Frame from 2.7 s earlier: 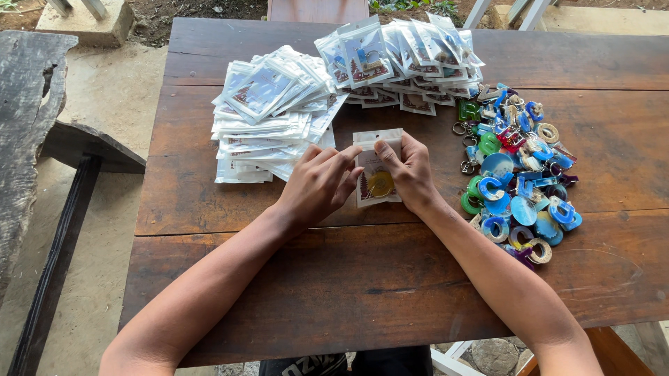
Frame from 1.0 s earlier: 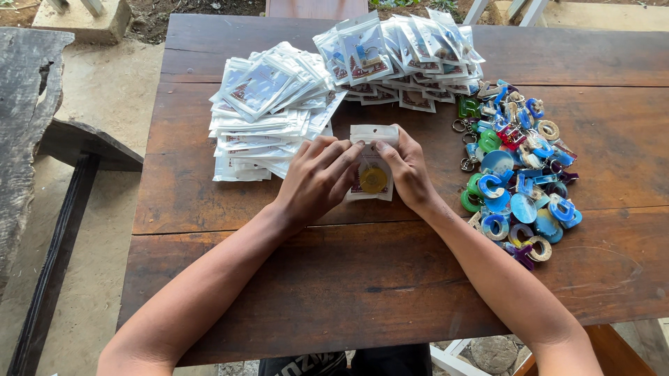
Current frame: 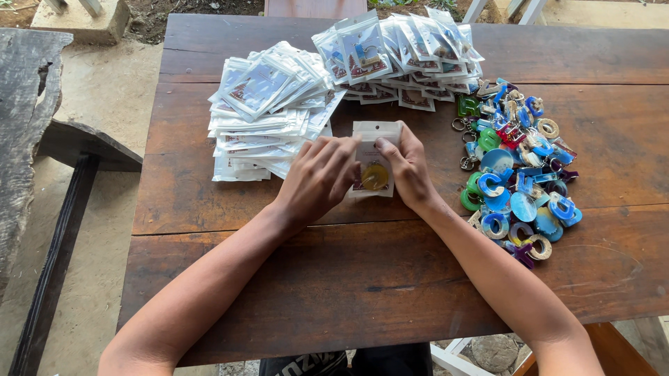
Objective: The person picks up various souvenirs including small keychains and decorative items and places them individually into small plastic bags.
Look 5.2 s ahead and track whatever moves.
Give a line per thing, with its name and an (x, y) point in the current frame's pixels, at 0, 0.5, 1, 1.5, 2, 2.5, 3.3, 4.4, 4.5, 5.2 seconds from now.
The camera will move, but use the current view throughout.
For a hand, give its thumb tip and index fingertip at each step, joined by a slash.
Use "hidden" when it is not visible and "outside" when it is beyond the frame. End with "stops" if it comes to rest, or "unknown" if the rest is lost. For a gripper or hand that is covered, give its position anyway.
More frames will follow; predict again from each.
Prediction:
small plastic bag with yellow keychain: (374, 159) (370, 157) (368, 156) (374, 161) (380, 164) (382, 165) (368, 148) (351, 170) (351, 170) (373, 142)
left hand: (357, 163)/(361, 140) (345, 153)/(350, 125) (343, 151)/(352, 128) (354, 158)/(353, 132) (355, 158)/(359, 136) (358, 159)/(361, 136) (355, 149)/(353, 158) (330, 143)/(333, 171) (330, 142)/(332, 170) (365, 164)/(365, 171)
right hand: (375, 139)/(370, 141) (386, 134)/(372, 140) (387, 133)/(367, 140) (374, 140)/(372, 142) (379, 143)/(379, 140) (381, 145)/(381, 144) (385, 127)/(373, 147) (367, 155)/(381, 187) (369, 156)/(382, 186) (395, 128)/(387, 164)

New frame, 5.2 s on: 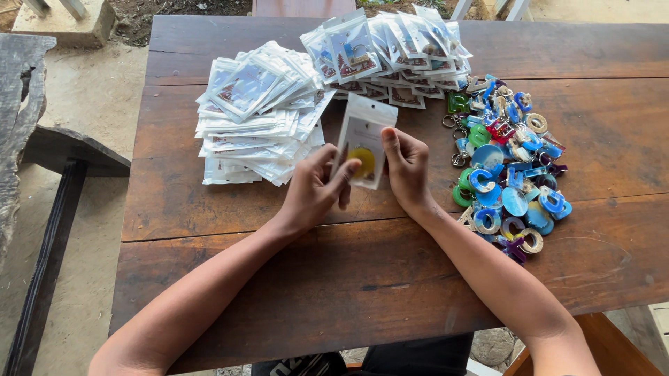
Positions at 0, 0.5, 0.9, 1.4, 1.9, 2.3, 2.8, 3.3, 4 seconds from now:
small plastic bag with yellow keychain: (364, 141) (339, 115) (338, 116) (367, 140) (369, 155) (367, 160) (358, 158) (348, 147) (349, 144)
left hand: (356, 163)/(357, 170) (328, 146)/(340, 143) (326, 143)/(341, 144) (370, 174)/(364, 175) (373, 181)/(371, 191) (350, 150)/(350, 167) (340, 144)/(348, 162) (327, 136)/(336, 161) (328, 134)/(344, 158)
right hand: (385, 126)/(379, 163) (364, 138)/(363, 161) (367, 135)/(365, 161) (390, 120)/(378, 142) (389, 121)/(383, 140) (385, 125)/(379, 140) (384, 126)/(376, 146) (369, 135)/(369, 158) (371, 138)/(370, 152)

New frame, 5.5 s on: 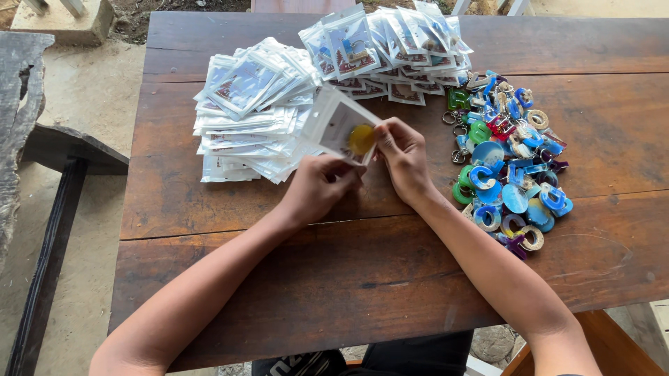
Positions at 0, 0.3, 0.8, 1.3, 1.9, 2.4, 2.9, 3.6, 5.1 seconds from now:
small plastic bag with yellow keychain: (343, 126) (367, 110) (357, 159) (357, 156) (357, 161) (352, 161) (354, 162) (349, 156) (356, 149)
left hand: (366, 175)/(363, 184) (346, 158)/(357, 153) (348, 149)/(347, 152) (347, 146)/(345, 153) (349, 149)/(343, 155) (338, 143)/(338, 151) (339, 148)/(340, 154) (331, 142)/(335, 150) (352, 155)/(344, 167)
right hand: (378, 125)/(370, 139) (408, 110)/(389, 118) (388, 118)/(379, 143) (390, 116)/(381, 141) (385, 117)/(380, 131) (377, 121)/(376, 132) (382, 122)/(379, 133) (378, 121)/(370, 138) (396, 117)/(380, 139)

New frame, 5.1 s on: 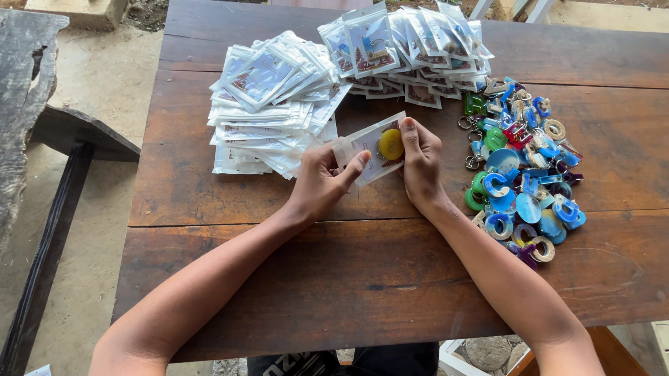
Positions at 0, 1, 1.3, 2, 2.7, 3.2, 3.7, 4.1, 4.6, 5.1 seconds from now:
small plastic bag with yellow keychain: (371, 149) (363, 149) (363, 149) (363, 149) (371, 140) (374, 143) (373, 146) (370, 133) (377, 129) (372, 157)
left hand: (368, 155)/(359, 166) (369, 148)/(358, 163) (375, 151)/(361, 159) (375, 156)/(360, 157) (361, 150)/(361, 140) (362, 151)/(368, 144) (351, 152)/(368, 137) (351, 154)/(342, 100) (353, 146)/(365, 126) (362, 155)/(360, 122)
right hand: (413, 119)/(394, 141) (384, 130)/(382, 147) (380, 133)/(381, 145) (387, 128)/(384, 147) (407, 120)/(389, 126) (430, 122)/(380, 133) (428, 124)/(385, 132) (393, 137)/(390, 123) (403, 122)/(420, 106) (402, 118)/(404, 114)

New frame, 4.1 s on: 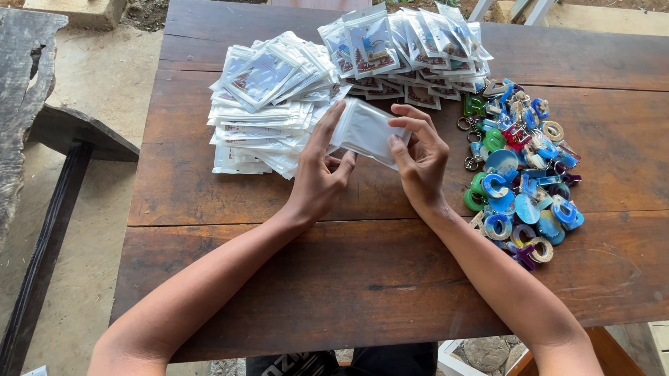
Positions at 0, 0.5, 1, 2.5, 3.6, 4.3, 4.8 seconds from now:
small plastic bag with yellow keychain: (370, 133) (378, 129) (372, 157) (366, 111) (370, 113) (383, 92) (389, 88)
left hand: (351, 153)/(342, 100) (353, 146)/(365, 125) (362, 155)/(361, 122) (344, 143)/(330, 100) (347, 144)/(345, 113) (351, 147)/(345, 112) (360, 152)/(362, 128)
right hand: (393, 137)/(390, 123) (403, 123)/(419, 106) (402, 118)/(404, 115) (379, 133)/(378, 149) (389, 135)/(385, 151) (392, 124)/(387, 136) (387, 126)/(385, 130)

